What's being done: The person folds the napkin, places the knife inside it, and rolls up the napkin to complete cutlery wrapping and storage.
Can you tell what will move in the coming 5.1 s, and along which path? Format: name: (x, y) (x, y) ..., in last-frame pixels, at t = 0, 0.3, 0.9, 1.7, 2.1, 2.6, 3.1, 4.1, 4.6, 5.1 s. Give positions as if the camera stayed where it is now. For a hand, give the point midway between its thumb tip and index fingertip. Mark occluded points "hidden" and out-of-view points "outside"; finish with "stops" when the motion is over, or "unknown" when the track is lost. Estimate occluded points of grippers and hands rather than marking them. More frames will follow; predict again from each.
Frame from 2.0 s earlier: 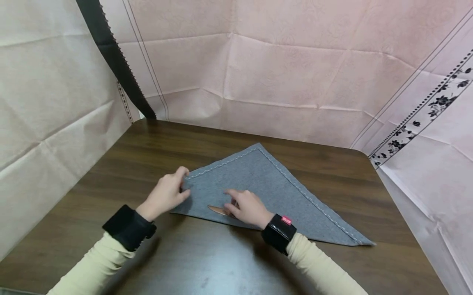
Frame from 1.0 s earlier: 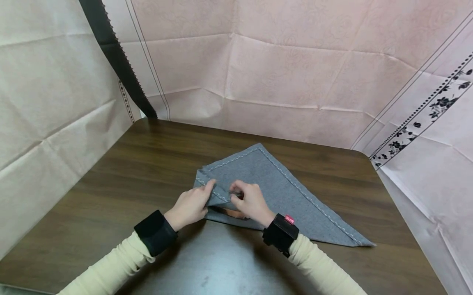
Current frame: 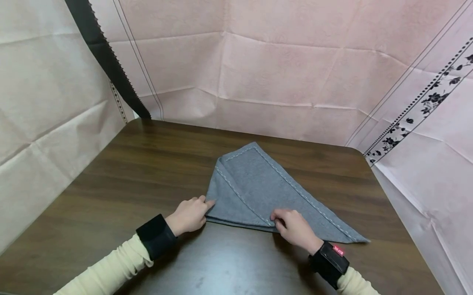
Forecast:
gray cloth napkin with white stitching: (262, 192) (261, 192) (259, 191) (258, 191) (259, 190) (258, 190) (256, 189) (255, 188) (249, 190) (245, 190)
left hand: (208, 209) (215, 204) (228, 180) (269, 234) (269, 234) (272, 234) (306, 212) (278, 193) (234, 184) (213, 199)
right hand: (272, 220) (272, 226) (272, 226) (323, 238) (355, 246) (357, 237) (333, 217) (303, 223) (286, 221) (277, 224)

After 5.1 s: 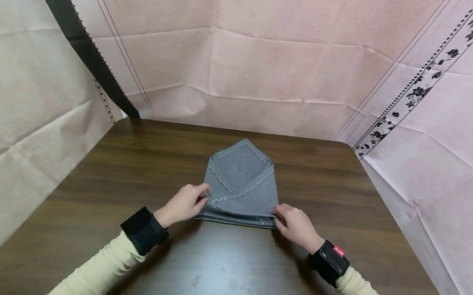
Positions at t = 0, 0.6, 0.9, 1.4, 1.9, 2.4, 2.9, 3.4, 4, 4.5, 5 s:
left hand: (208, 197) (199, 209) (214, 212) (218, 215) (220, 209) (220, 200) (218, 200) (237, 218) (228, 212) (221, 205) (215, 211)
right hand: (273, 219) (271, 228) (267, 229) (262, 222) (267, 218) (268, 205) (271, 203) (269, 204) (261, 213) (261, 208) (266, 212)

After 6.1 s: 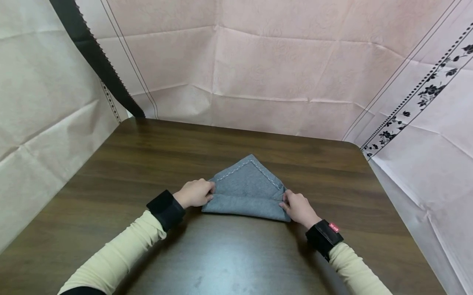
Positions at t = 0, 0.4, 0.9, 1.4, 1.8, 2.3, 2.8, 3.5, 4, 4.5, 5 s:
gray cloth napkin with white stitching: (248, 193) (248, 193) (248, 193) (248, 193) (248, 197) (248, 194) (249, 193) (249, 204) stops
left hand: (211, 196) (216, 201) (211, 205) (209, 201) (207, 190) (212, 182) (221, 199) (213, 202) (211, 187) (226, 197) (221, 194)
right hand: (281, 203) (279, 204) (281, 212) (283, 212) (286, 202) (285, 193) (272, 205) (281, 213) (286, 197) (268, 202) (269, 200)

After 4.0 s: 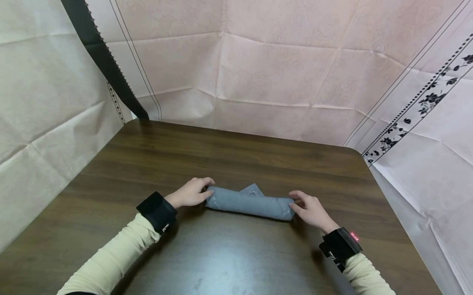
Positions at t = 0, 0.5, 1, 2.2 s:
gray cloth napkin with white stitching: (250, 203) (250, 201) (250, 203) (250, 191)
left hand: (213, 188) (227, 199) (223, 196) (242, 191)
right hand: (287, 200) (269, 205) (270, 203) (253, 193)

